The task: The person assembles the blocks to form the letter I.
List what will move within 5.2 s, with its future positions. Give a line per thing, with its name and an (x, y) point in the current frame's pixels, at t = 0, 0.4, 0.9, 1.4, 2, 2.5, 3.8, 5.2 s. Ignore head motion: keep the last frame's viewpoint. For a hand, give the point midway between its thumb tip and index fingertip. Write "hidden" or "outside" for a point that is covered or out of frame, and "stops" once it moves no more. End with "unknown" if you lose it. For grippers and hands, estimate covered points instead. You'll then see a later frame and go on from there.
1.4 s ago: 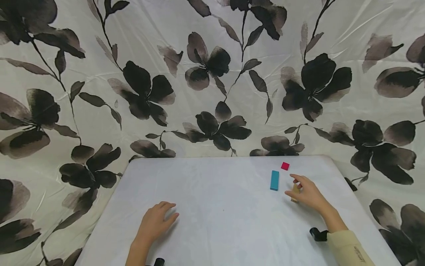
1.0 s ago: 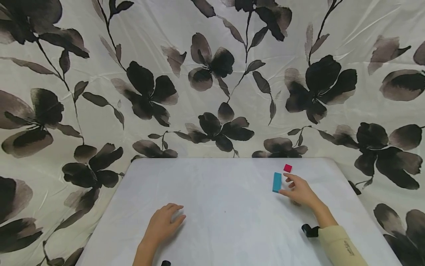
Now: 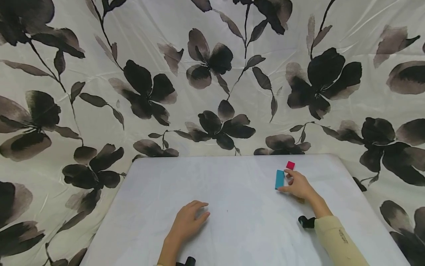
blue rectangular block: (280, 180) (279, 179) (279, 180) (279, 180) (277, 181) (275, 183) (257, 185) (236, 189)
left hand: (203, 207) (209, 207) (215, 208) (216, 208) (215, 207) (219, 205) (232, 197) (221, 187)
right hand: (273, 179) (271, 178) (271, 179) (271, 179) (268, 180) (266, 182) (249, 183) (229, 186)

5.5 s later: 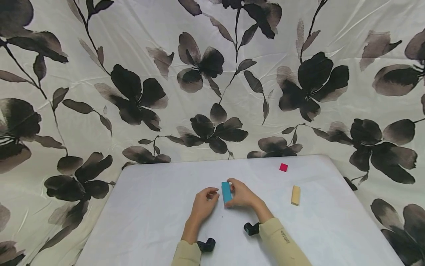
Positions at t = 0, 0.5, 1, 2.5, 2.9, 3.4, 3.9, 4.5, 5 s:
right hand: (220, 191) (217, 192) (217, 192) (220, 187) (236, 185) (263, 188) (281, 192) (288, 195) (288, 194)

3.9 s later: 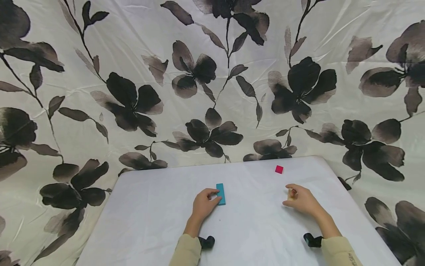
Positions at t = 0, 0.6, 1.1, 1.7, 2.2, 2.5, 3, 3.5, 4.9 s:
natural wood rectangular block: (291, 195) (291, 195) (292, 196) (287, 196) (277, 198) (270, 201) (257, 204) (242, 208) (224, 213)
right hand: (276, 194) (283, 197) (284, 196) (279, 197) (268, 198) (262, 201) (250, 204) (236, 206) (217, 212)

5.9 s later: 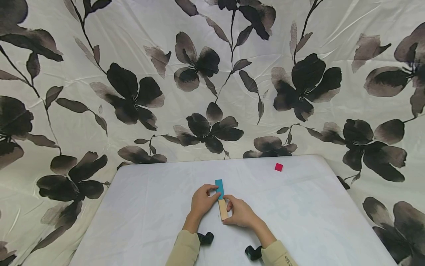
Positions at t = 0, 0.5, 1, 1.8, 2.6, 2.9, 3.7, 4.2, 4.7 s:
left hand: (213, 189) (213, 189) (213, 189) (213, 189) (214, 196) stops
right hand: (217, 208) (216, 207) (216, 208) (216, 209) (218, 208) (218, 208) (223, 197) (238, 179) (253, 165)

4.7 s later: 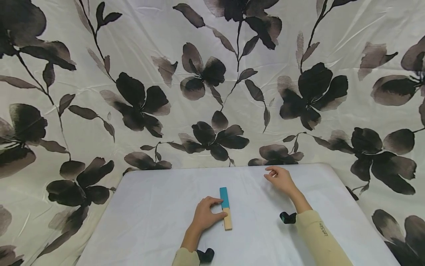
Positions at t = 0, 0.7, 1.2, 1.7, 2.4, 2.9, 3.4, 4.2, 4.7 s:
small red cube: (285, 176) (285, 176) (285, 175) (285, 175) (284, 175) (275, 174) (263, 174) (246, 175) (238, 178)
right hand: (258, 172) (275, 169) (279, 173) (280, 175) (279, 175) (270, 173) (259, 172) (241, 174) (234, 176)

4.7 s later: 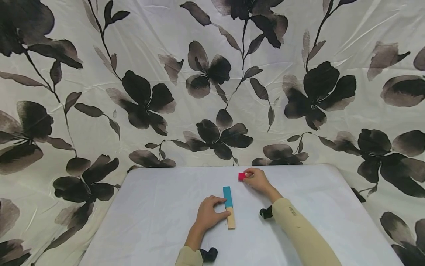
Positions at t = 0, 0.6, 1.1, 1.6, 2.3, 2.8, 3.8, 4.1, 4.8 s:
small red cube: (242, 177) (234, 178) (230, 179) (228, 180) stops
right hand: (238, 175) (230, 176) (226, 178) (224, 179) (222, 179) (222, 180) (222, 179) (222, 179) (235, 173)

